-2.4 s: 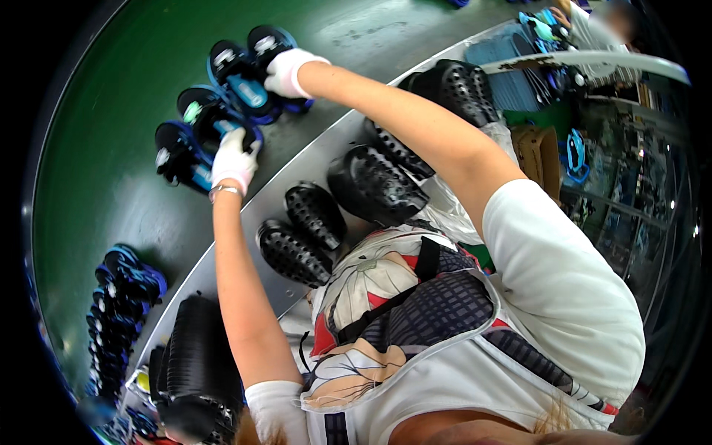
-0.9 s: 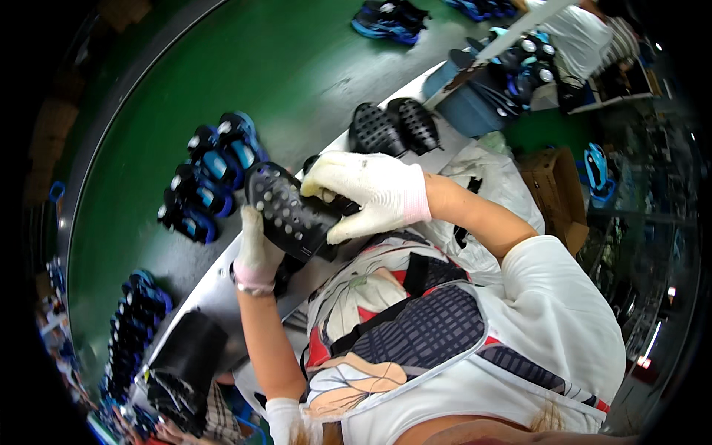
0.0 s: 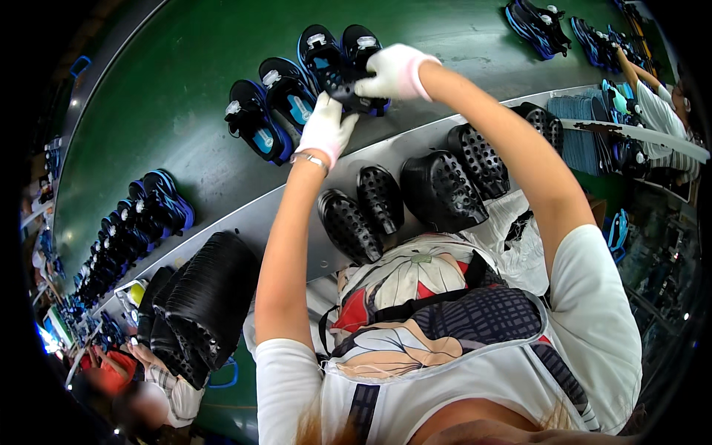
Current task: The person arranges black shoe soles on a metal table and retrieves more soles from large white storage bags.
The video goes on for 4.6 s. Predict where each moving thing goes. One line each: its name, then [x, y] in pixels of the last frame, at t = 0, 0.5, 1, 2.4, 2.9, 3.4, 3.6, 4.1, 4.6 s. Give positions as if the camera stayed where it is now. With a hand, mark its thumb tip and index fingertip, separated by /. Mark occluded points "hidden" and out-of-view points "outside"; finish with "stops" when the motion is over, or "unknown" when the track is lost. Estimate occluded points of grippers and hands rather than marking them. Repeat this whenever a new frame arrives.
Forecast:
black perforated shoe insert: hidden hidden hidden [450, 180] [450, 180] [450, 180] [450, 180] [473, 156] [358, 136]
black and blue sneaker: [320, 56] [318, 61] [315, 62] [301, 87] stops
left hand: [354, 116]/[346, 98] [366, 104]/[358, 100] [355, 106]/[344, 105] [385, 175]/[374, 153] [400, 178]/[390, 158] [384, 181]/[374, 164] [382, 183]/[372, 165] [430, 168]/[425, 139] [378, 143]/[377, 124]
right hand: [361, 90]/[383, 80] [339, 78]/[344, 74] [336, 85]/[334, 79] [567, 161]/[568, 146] [551, 162]/[554, 148] [547, 162]/[553, 149] [554, 162]/[559, 150] [513, 193]/[521, 168] [399, 171]/[415, 145]

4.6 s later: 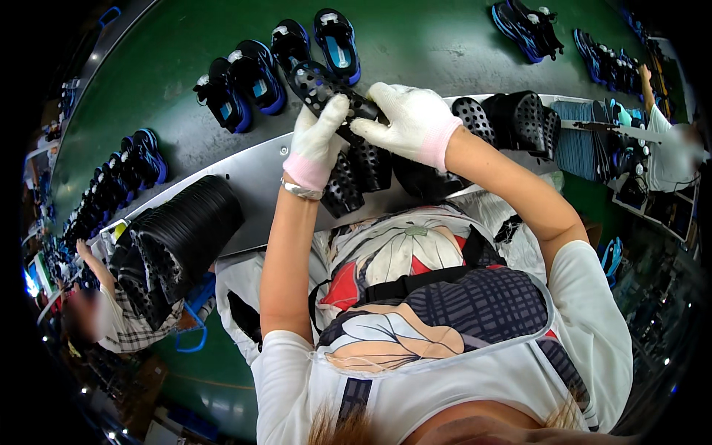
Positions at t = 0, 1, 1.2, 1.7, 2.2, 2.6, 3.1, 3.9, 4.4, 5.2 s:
black perforated shoe insert: [326, 95] [347, 54] hidden hidden hidden hidden hidden hidden hidden hidden
black and blue sneaker: [337, 46] [330, 38] [329, 39] [320, 42] [292, 59] [292, 59] [292, 59] hidden hidden hidden
left hand: [341, 99]/[345, 86] [357, 76]/[354, 71] [362, 78]/[354, 76] [358, 74]/[350, 72] [306, 110]/[294, 87] [299, 258]/[289, 251] [339, 322]/[332, 318] [350, 395]/[345, 396] outside outside
right hand: [358, 127]/[382, 108] [347, 46]/[362, 49] [343, 62]/[349, 56] [340, 51]/[341, 47] [363, 94]/[373, 84] [364, 128]/[359, 101] [351, 53]/[348, 42] [283, 381]/[277, 377] [324, 410]/[319, 406] outside

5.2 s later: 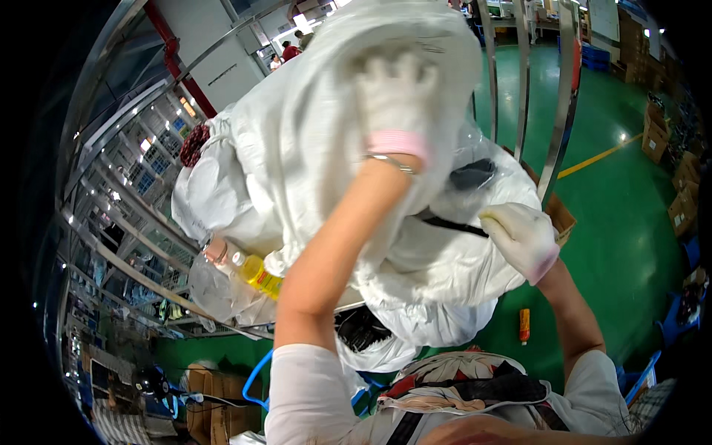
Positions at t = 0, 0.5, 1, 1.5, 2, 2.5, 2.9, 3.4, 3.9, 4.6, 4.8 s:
white woven sack marked 28-30: [356, 133] [300, 140] [332, 158] [342, 161] [343, 140] [357, 136] stops
clear labeled plastic bag with a dark item: [473, 167] [453, 149] [446, 156] [457, 135] [454, 165] [475, 159] [491, 159] [487, 142] [404, 66] [264, 92] [265, 109]
left hand: [420, 99]/[429, 77] [269, 69]/[268, 54] [322, 78]/[312, 61] [322, 88]/[311, 68] [373, 90]/[367, 78] [476, 209]/[476, 153] [481, 185]/[486, 171] [521, 203]/[507, 162] [396, 95]/[388, 83] [243, 97]/[247, 96] [243, 116]/[246, 115]
right hand: [487, 225]/[488, 218] [486, 192]/[486, 186] [468, 175]/[468, 162] [477, 138]/[484, 136] [484, 185]/[487, 177] [516, 201]/[518, 190] [508, 210]/[510, 176] [504, 174]/[518, 132] [499, 204]/[492, 164] [459, 204]/[464, 187] [460, 183]/[466, 158]

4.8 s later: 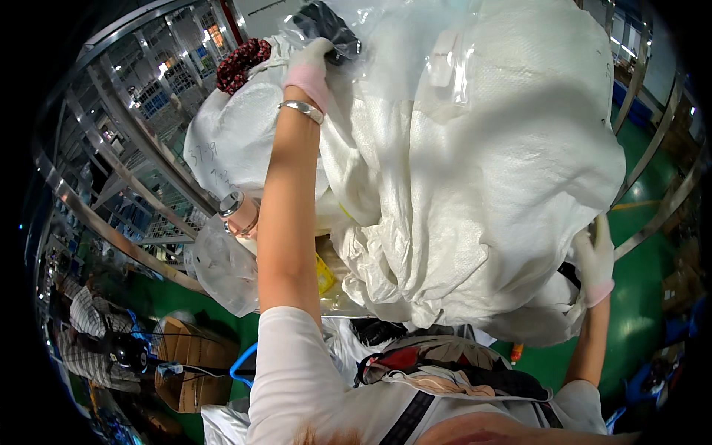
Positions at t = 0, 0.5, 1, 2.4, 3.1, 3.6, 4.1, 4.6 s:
white woven sack marked 28-30: [478, 167] [478, 167] [478, 167] [464, 158] [509, 171] [557, 163] [386, 80] [102, 116]
clear labeled plastic bag with a dark item: [384, 44] [567, 72] [633, 204] [609, 248] [599, 139] stops
left hand: [331, 41]/[333, 42] [549, 79]/[531, 50] [623, 239]/[627, 224] [359, 115]/[366, 109] [517, 26]/[515, 34] unknown
right hand: [580, 233]/[587, 207] [597, 192]/[592, 166] [664, 254]/[658, 223] [575, 236]/[567, 213] [552, 192]/[528, 166] [549, 155]/[527, 116] [335, 42]/[316, 5] [212, 1]/outside

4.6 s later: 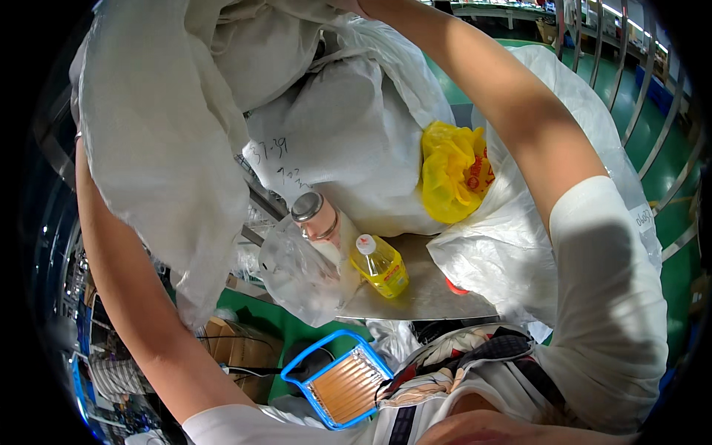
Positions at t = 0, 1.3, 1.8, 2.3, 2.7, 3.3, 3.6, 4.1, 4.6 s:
white woven sack marked 28-30: [184, 111] [251, 77] [239, 125] [254, 149] [259, 138] [245, 108] [239, 65] [307, 25] outside
left hand: [175, 95]/[176, 85] [272, 37]/[288, 3] [198, 157]/[185, 154] [221, 171]/[217, 170] [225, 137]/[225, 138] [233, 116]/[230, 116] [231, 126]/[223, 127] [211, 110]/[197, 112] outside
right hand: [315, 15]/outside [260, 7]/outside [267, 38]/[270, 25] [288, 51]/[269, 35] [284, 44]/[267, 23] [296, 44]/[278, 25] [327, 40]/[300, 17] [485, 137]/[470, 121] [593, 179]/[583, 165]

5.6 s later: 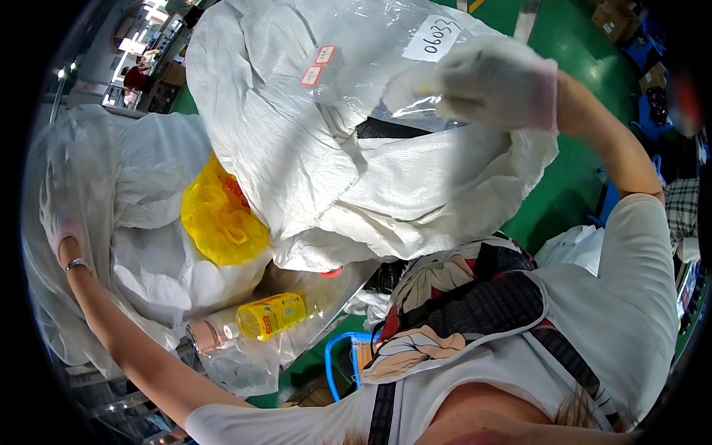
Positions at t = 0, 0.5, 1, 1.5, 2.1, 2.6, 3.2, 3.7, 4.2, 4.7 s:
white woven sack marked 28-30: [83, 228] [130, 238] [130, 238] [130, 238] [130, 238] [130, 238] [130, 238] [130, 238] [130, 238] hidden
clear labeled plastic bag with a dark item: [395, 67] [412, 58] [408, 43] [404, 42] [251, 85] [186, 170] [197, 164] stops
white woven sack of black inserts: [367, 145] [367, 145] [395, 144] [401, 139] [385, 180] [385, 180] [403, 163] [450, 146] [445, 140] [346, 214]
left hand: [64, 189]/[51, 172] [208, 99]/[204, 68] [399, 139]/[394, 130] [364, 101]/[335, 56] [251, 85]/[229, 74] [224, 181]/[211, 180] [372, 134]/[361, 119] [391, 125]/[378, 113] [447, 169]/[426, 135] [445, 157]/[441, 147]
right hand: [452, 105]/[438, 92] [438, 116]/[414, 105] [417, 10]/[412, 9] [436, 1]/[429, 5] [94, 29]/[96, 54] [207, 97]/[225, 87] [395, 87]/[392, 71] [456, 112]/[448, 100] [488, 117]/[457, 89] [458, 100]/[424, 77]

